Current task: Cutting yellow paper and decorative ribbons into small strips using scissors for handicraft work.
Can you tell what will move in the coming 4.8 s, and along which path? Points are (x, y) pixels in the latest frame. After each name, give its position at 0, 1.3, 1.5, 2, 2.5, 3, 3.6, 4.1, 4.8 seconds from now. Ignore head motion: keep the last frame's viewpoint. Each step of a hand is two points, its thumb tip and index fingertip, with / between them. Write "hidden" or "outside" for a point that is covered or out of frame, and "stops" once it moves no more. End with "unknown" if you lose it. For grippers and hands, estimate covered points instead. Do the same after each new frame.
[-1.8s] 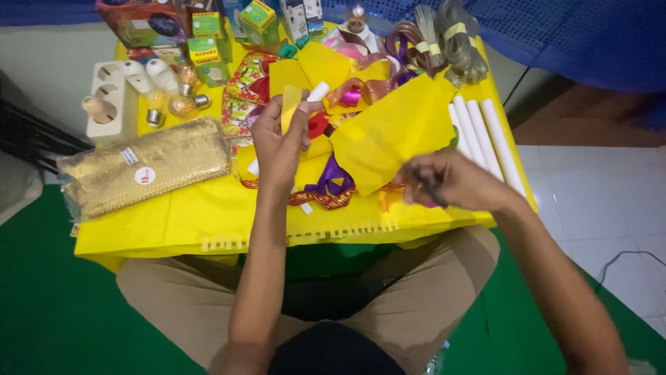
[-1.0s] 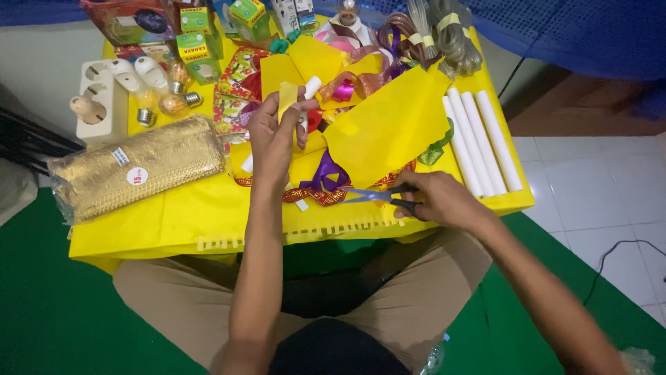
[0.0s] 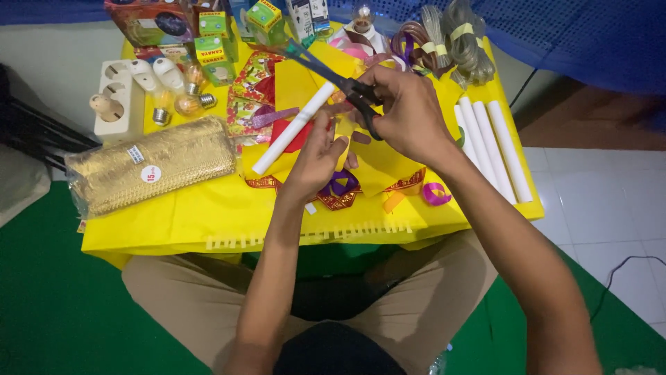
black-handled scissors: (347, 86) (389, 143) (388, 141) (388, 141) (395, 133) (385, 140) (399, 100) (407, 98) (398, 211)
roll of yellow double-sided tape: (341, 144) (336, 152) (337, 151) (337, 152) (318, 143) (311, 135) (329, 138) (334, 137) (327, 126)
left hand: (348, 135)/(351, 109) (338, 124)/(353, 126) (338, 124)/(352, 127) (338, 125)/(352, 128) (323, 115)/(333, 121) (330, 128)/(329, 127) (336, 115)/(334, 124) (341, 117)/(348, 120) (334, 121)/(343, 109)
right hand: (351, 112)/(356, 98) (389, 173)/(388, 160) (390, 172)/(389, 160) (391, 169)/(388, 158) (408, 152)/(397, 134) (415, 153)/(397, 129) (359, 122)/(373, 106) (370, 125)/(384, 107) (414, 226)/(401, 211)

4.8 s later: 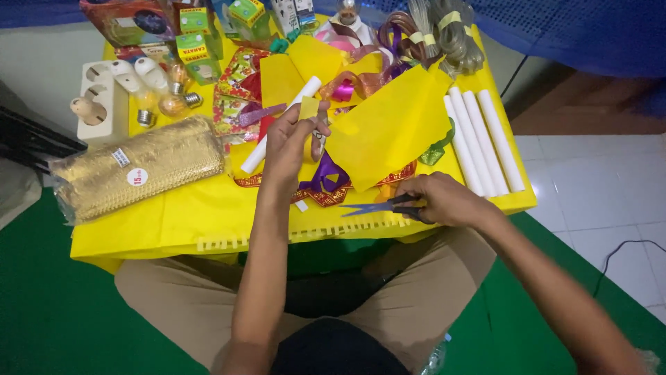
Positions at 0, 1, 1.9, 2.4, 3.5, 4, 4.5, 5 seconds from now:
black-handled scissors: (389, 206) (335, 93) (383, 130) (384, 147) (381, 141) (418, 109) (387, 129) (381, 144)
roll of yellow double-sided tape: (312, 123) (334, 142) (329, 149) (332, 150) (329, 151) (324, 163) (300, 122) (298, 120)
left hand: (319, 118)/(328, 105) (334, 147)/(339, 106) (329, 123)/(341, 130) (332, 123)/(341, 130) (330, 125)/(341, 128) (329, 140)/(335, 141) (321, 120)/(314, 110) (323, 122)/(316, 103)
right hand: (406, 221)/(392, 205) (348, 118)/(341, 90) (379, 162)/(381, 145) (381, 177)/(390, 166) (382, 165)/(384, 157) (436, 128)/(423, 109) (420, 137)/(408, 123) (410, 155)/(395, 133)

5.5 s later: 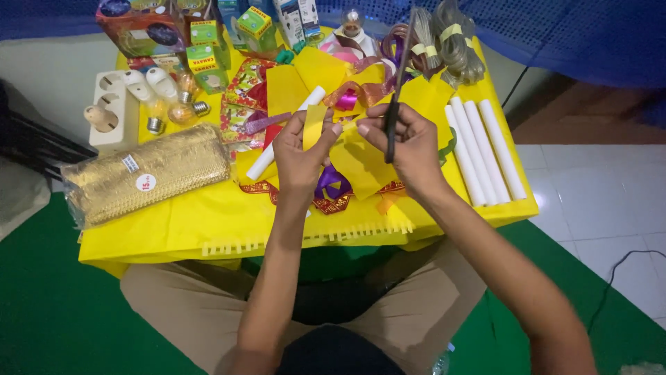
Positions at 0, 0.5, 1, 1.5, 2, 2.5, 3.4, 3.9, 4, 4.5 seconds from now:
black-handled scissors: (393, 106) (419, 159) (403, 209) (415, 169) (341, 106) (341, 101) (390, 151) (387, 150) (387, 151) (389, 145)
roll of yellow double-sided tape: (314, 128) (310, 128) (313, 125) (320, 136) (341, 146) (343, 148) (334, 157) (332, 158) (331, 158) (331, 165)
left hand: (339, 125)/(328, 110) (324, 119)/(324, 108) (326, 118)/(327, 111) (316, 135)/(331, 114) (342, 149)/(354, 119) (349, 147)/(360, 143) (337, 131)/(351, 138) (335, 132)/(350, 138) (334, 133)/(349, 138) (334, 138)/(348, 143)
right hand: (354, 127)/(366, 109) (395, 177)/(422, 172) (426, 224)/(404, 208) (405, 201)/(407, 182) (352, 129)/(348, 104) (349, 129)/(347, 103) (387, 184)/(393, 171) (385, 180)/(386, 168) (385, 180)/(386, 169) (398, 165)/(390, 154)

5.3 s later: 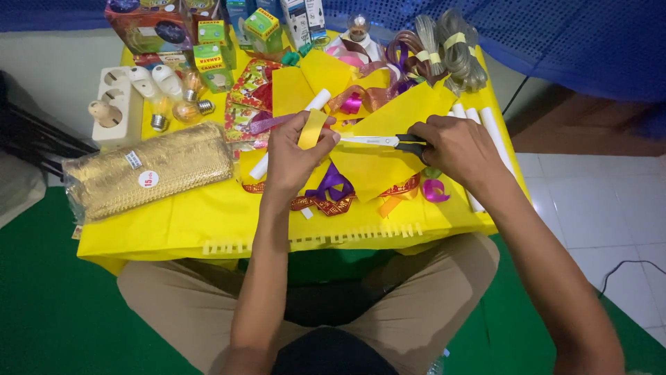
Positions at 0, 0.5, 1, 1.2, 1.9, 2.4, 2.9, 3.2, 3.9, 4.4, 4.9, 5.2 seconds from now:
black-handled scissors: (393, 142) (392, 147) (408, 138) (402, 113) (396, 107) (420, 208) (412, 204) (423, 132) (350, 107) (399, 135) (398, 155) (395, 154)
roll of yellow double-sided tape: (313, 131) (316, 132) (306, 129) (319, 130) (325, 135) (321, 129) (320, 129) (342, 147) (350, 157) (340, 157) stops
left hand: (338, 134)/(333, 120) (338, 141)/(335, 122) (333, 127)/(325, 116) (346, 130)/(338, 119) (350, 129)/(343, 116) (335, 122)/(339, 115) (330, 126)/(337, 114) (338, 150)/(359, 126) (351, 149)/(363, 124) (343, 133)/(356, 141) stops
right hand: (426, 152)/(414, 139) (426, 154)/(413, 141) (388, 151)/(393, 136) (363, 133)/(375, 112) (363, 129)/(371, 107) (430, 225)/(418, 212) (432, 225)/(419, 203) (398, 158)/(405, 137) (357, 137)/(356, 110) (395, 165)/(399, 150) (396, 189)/(402, 176) (398, 183)/(402, 173)

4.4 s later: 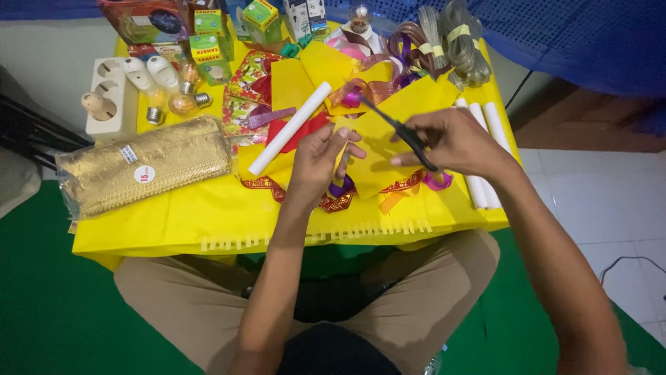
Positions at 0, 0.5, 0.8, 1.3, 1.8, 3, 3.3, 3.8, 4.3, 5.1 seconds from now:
black-handled scissors: (403, 132) (401, 152) (398, 151) (398, 150) (402, 145) (392, 159) (406, 131) (387, 101) (433, 208) (449, 154)
roll of yellow double-sided tape: (341, 154) (345, 160) (343, 159) (341, 159) (336, 169) (305, 123) (309, 126) (314, 128) (319, 126) (325, 142)
left hand: (345, 129)/(358, 138) (352, 132)/(363, 139) (348, 132)/(360, 138) (347, 134)/(361, 139) (347, 144)/(357, 147) (331, 125)/(325, 105) (336, 126)/(326, 108) (340, 125)/(333, 111) (334, 120)/(336, 110) (323, 140)/(343, 117)
right hand: (398, 162)/(402, 147) (399, 186)/(405, 174) (400, 180)/(404, 170) (399, 176)/(399, 167) (417, 163)/(403, 148) (423, 177)/(403, 151) (375, 145)/(382, 127) (352, 123)/(362, 101) (448, 225)/(432, 208) (427, 182)/(430, 161)

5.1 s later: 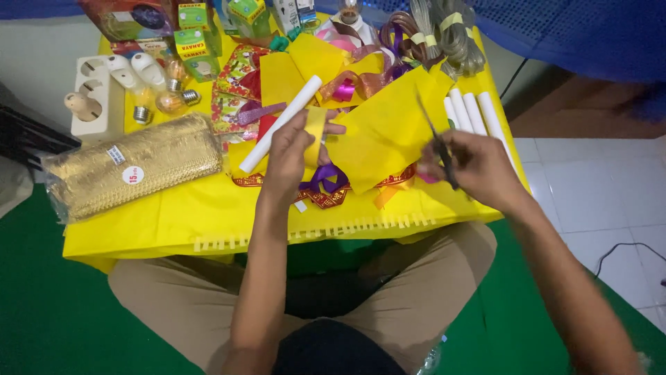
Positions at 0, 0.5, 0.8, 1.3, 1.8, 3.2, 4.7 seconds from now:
black-handled scissors: (440, 146) (341, 103) (341, 103) (377, 115) (390, 148) (388, 145) (433, 192)
roll of yellow double-sided tape: (314, 136) (338, 145) (342, 150) (335, 151) (331, 156) (310, 148) (317, 142)
left hand: (311, 134)/(331, 110) (343, 158)/(352, 117) (348, 153)/(356, 121) (338, 130)/(354, 134) (336, 130)/(350, 132) (325, 130)/(329, 132) (318, 120)/(329, 112)
right hand: (419, 175)/(422, 153) (349, 133)/(346, 102) (357, 135)/(354, 108) (368, 152)/(374, 133) (393, 179)/(397, 167) (415, 160)/(400, 140) (450, 212)/(434, 192)

